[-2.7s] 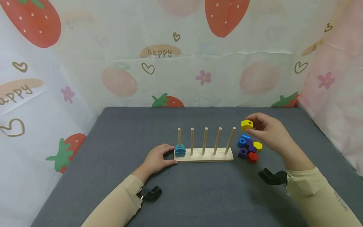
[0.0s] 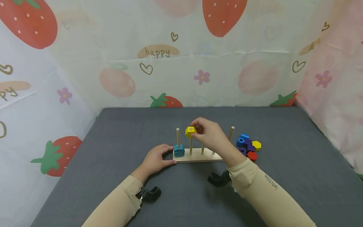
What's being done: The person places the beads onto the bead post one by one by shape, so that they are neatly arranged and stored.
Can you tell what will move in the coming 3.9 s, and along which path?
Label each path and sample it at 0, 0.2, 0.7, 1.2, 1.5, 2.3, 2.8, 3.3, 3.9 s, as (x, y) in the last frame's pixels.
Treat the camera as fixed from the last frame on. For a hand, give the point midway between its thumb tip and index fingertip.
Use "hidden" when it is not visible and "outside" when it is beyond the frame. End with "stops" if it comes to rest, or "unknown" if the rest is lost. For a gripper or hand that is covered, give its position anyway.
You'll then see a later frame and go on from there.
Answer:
yellow hexagonal bead: (191, 132) (191, 132) (191, 136) (190, 144) (191, 148) (190, 152) stops
right hand: (188, 130) (190, 128) (191, 132) (190, 142) (190, 145) (191, 146) (199, 142) (224, 142) (241, 136)

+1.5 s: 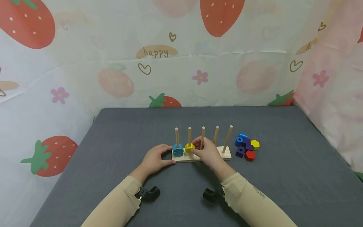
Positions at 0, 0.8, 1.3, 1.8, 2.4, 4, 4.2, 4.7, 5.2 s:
yellow hexagonal bead: (255, 145) (255, 145) (255, 145) hidden hidden (258, 148) (258, 145) (252, 132) (237, 124)
right hand: (189, 145) (190, 146) (198, 141) (222, 142) (240, 135) (247, 144) (248, 141) (245, 128) (230, 121)

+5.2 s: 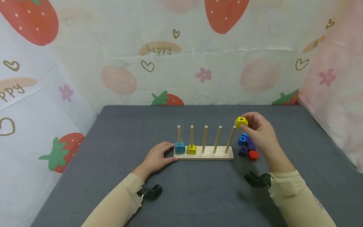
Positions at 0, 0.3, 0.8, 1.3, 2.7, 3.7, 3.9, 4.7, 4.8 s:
yellow hexagonal bead: (241, 123) (235, 117) (212, 118) (197, 121) (192, 130) (192, 139) (192, 140) (192, 145) (192, 145)
right hand: (234, 120) (228, 116) (207, 117) (193, 120) (191, 126) (190, 138) (190, 138) (191, 142) (191, 142)

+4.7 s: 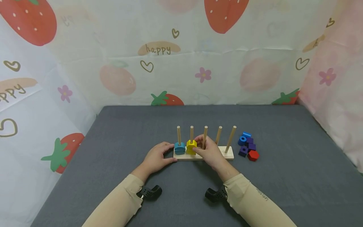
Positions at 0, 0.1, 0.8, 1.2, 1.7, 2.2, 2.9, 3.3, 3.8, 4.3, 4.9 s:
right hand: (191, 142) (191, 142) (195, 129) (199, 124) (223, 123) (246, 133) (246, 151) (246, 152) (246, 153) (245, 155) (241, 145)

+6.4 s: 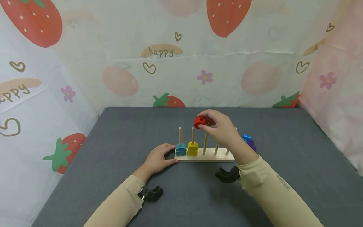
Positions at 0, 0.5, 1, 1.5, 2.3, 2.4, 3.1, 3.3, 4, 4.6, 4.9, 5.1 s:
red hexagonal bead: (200, 122) (196, 124) (193, 129) (193, 130) (193, 135) (193, 136) (193, 141) stops
right hand: (195, 122) (191, 124) (188, 128) (190, 125) (191, 131) (191, 133) (191, 138) (192, 138) (195, 129) (210, 117) (230, 115) (239, 120)

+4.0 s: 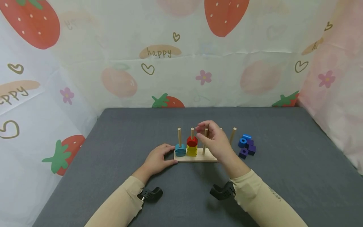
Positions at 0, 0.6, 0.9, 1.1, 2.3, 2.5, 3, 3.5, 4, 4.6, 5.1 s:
purple cube bead: (243, 153) (243, 153) (243, 153) (243, 153) (243, 153) (243, 153) (244, 153) (245, 147) (245, 140) (242, 122) (223, 119)
right hand: (194, 129) (209, 117) (229, 115) (238, 120) (238, 148) (237, 150) (237, 151) (238, 146) (238, 137) (234, 121) (218, 119)

